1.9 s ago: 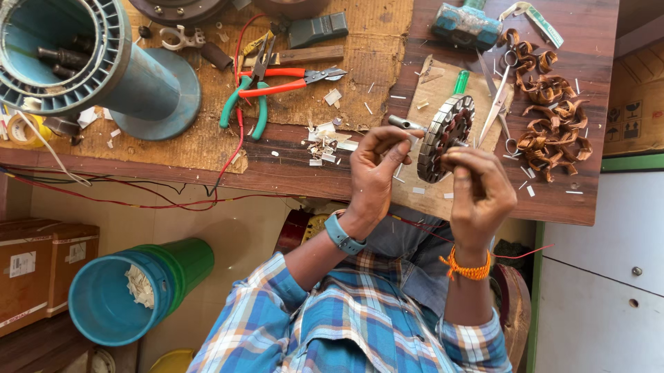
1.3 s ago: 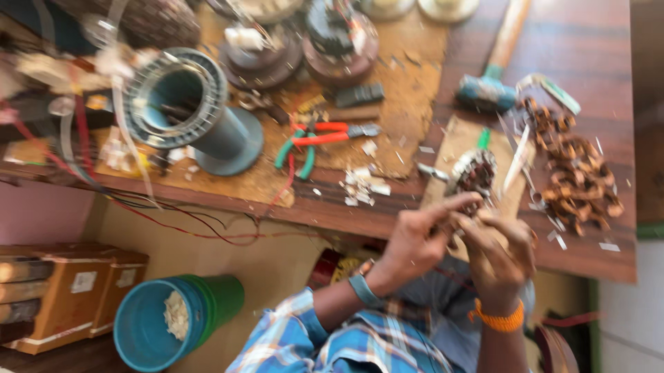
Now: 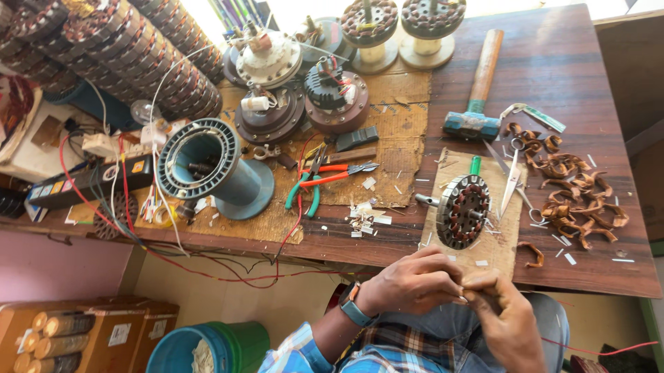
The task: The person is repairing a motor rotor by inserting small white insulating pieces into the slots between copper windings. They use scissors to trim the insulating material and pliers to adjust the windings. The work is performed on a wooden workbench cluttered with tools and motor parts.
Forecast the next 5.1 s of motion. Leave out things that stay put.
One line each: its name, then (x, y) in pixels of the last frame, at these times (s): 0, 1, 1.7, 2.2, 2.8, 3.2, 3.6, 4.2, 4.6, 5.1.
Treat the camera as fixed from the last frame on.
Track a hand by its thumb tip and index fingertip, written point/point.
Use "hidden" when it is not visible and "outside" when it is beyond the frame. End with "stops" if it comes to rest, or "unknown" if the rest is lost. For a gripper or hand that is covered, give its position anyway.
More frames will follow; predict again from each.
round motor rotor with copper windings and shaft: (463, 211) (463, 211) (462, 211) (463, 206) (460, 204) (463, 204) (464, 204) (464, 205) (465, 203) (463, 197)
small white insulating piece: (463, 293) (454, 281) (499, 272) (479, 221) (465, 202) hidden hidden hidden hidden hidden
left hand: (457, 305)/(456, 294) (447, 282)/(449, 278) (460, 234)/(444, 204) (461, 235)/(445, 200) (462, 233)/(453, 198) (469, 224)/(458, 186) (467, 218)/(457, 181) (468, 219)/(457, 183) (469, 220)/(456, 191) (465, 233)/(450, 203)
right hand: (468, 293)/(470, 287) (464, 285)/(463, 278) (509, 278)/(506, 274) (489, 223)/(489, 221) (471, 206)/(472, 199) (473, 202)/(476, 194) (467, 200)/(471, 193) (470, 194)/(473, 184) (472, 199)/(476, 189) (470, 208)/(472, 199)

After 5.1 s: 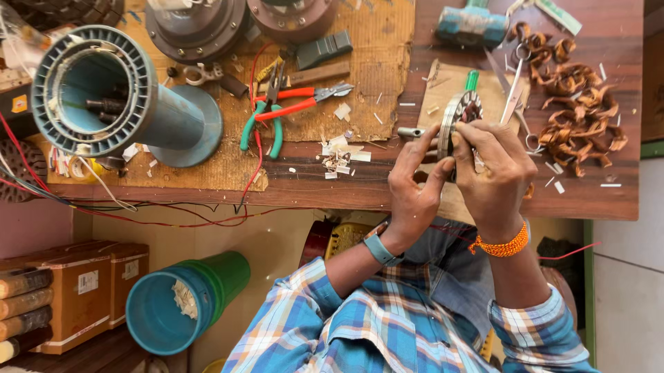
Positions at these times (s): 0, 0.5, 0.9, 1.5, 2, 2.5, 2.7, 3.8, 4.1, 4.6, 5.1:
round motor rotor with copper windings and shaft: (460, 130) (460, 131) (458, 131) (458, 136) (457, 143) (457, 143) (457, 143) (457, 145) (457, 145) (460, 133) (453, 132)
left hand: (450, 164)/(436, 129) (449, 160)/(436, 124) (432, 146)/(434, 119) (435, 131)/(441, 121) (435, 142)/(439, 125) (434, 146)/(436, 130) (431, 149)/(435, 133) (433, 142)/(437, 130) (433, 133)/(436, 126) (457, 155)/(435, 109) (443, 136)/(437, 94)
right hand: (459, 136)/(463, 125) (473, 170)/(460, 126) (461, 170)/(457, 124) (456, 168)/(459, 132) (461, 172)/(457, 144) (459, 173)/(458, 146) (453, 178)/(456, 148) (450, 143)/(461, 152) (462, 124)/(472, 125) (500, 124)/(494, 113) (454, 118)/(458, 96)

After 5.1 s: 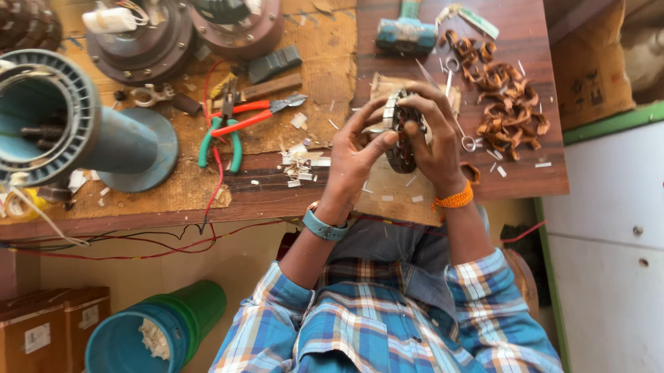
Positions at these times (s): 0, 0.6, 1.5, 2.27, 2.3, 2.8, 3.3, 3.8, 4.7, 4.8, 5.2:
small white insulating piece: hidden hidden hidden (259, 140) (259, 142) (293, 165) (332, 192) (405, 223) (448, 242) (441, 237) (432, 219)
curved copper coil piece: (471, 172) (457, 168) hidden hidden hidden hidden hidden hidden hidden hidden hidden
left hand: (396, 136)/(386, 98) (378, 150)/(363, 105) (308, 171)/(304, 146) (278, 145)/(257, 135) (281, 147)/(257, 137) (254, 156)/(242, 123) (322, 191)/(293, 139) (323, 187)/(353, 179) (444, 274)/(443, 259) (444, 258)/(436, 249) (430, 221)/(419, 223)
right hand: (403, 118)/(404, 99) (457, 193)/(460, 173) (481, 208)/(477, 206) (503, 227)/(487, 215) (503, 229)/(487, 216) (498, 232)/(483, 219) (405, 221)/(399, 213) (410, 220)/(419, 212) (441, 245)/(446, 240) (440, 239)/(448, 233) (430, 226)/(438, 218)

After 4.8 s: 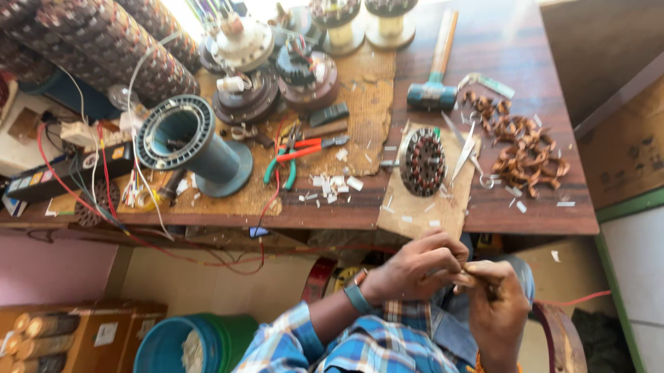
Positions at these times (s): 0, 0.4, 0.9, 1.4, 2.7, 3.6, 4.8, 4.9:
small white insulating piece: (463, 267) (459, 255) (485, 236) (496, 210) (427, 163) hidden hidden hidden
left hand: (461, 283)/(453, 272) (456, 256)/(445, 258) (435, 216)/(430, 217) (432, 183)/(416, 148) (431, 196)/(417, 158) stops
right hand: (465, 275)/(474, 270) (457, 263)/(465, 255) (491, 241)/(492, 246) (503, 212)/(504, 219) (430, 163)/(430, 162) (425, 170)/(428, 165) (431, 167)/(433, 156) (429, 166)/(432, 156)

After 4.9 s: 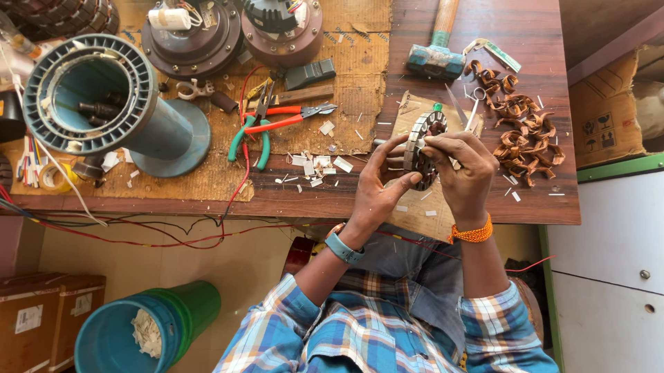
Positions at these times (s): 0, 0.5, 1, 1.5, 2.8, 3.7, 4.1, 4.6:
right hand: (424, 146)/(429, 135) (419, 151)/(425, 142) (419, 148)/(424, 139) (434, 152)/(427, 136) (433, 169)/(426, 145) (444, 174)/(431, 139) stops

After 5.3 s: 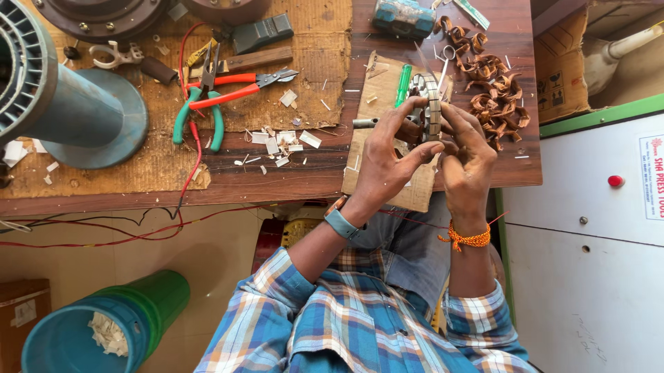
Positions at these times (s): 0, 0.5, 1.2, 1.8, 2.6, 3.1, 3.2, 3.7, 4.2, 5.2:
round motor rotor with copper windings and shaft: (424, 114) (420, 108) (392, 109) stops
small white insulating piece: (287, 98) (287, 98) (287, 98) (297, 101) (381, 198) (377, 217) (377, 223) (385, 214) (382, 218) (389, 102)
left hand: (441, 149)/(422, 97) (421, 135)/(415, 79) (275, 100)/(287, 85) (292, 92)/(292, 79) (372, 219)/(381, 187) (368, 241)/(382, 221) (366, 248)/(380, 230) (386, 220)/(372, 213) (382, 219)/(368, 216) (387, 131)/(374, 92)
right hand: (450, 152)/(444, 104) (445, 137)/(436, 95) (410, 135)/(398, 109) (408, 139)/(398, 123) (385, 192)/(387, 178) (380, 213)/(379, 208) (380, 218)/(379, 213) (392, 226)/(395, 207) (381, 220)/(383, 213) (394, 101)/(393, 99)

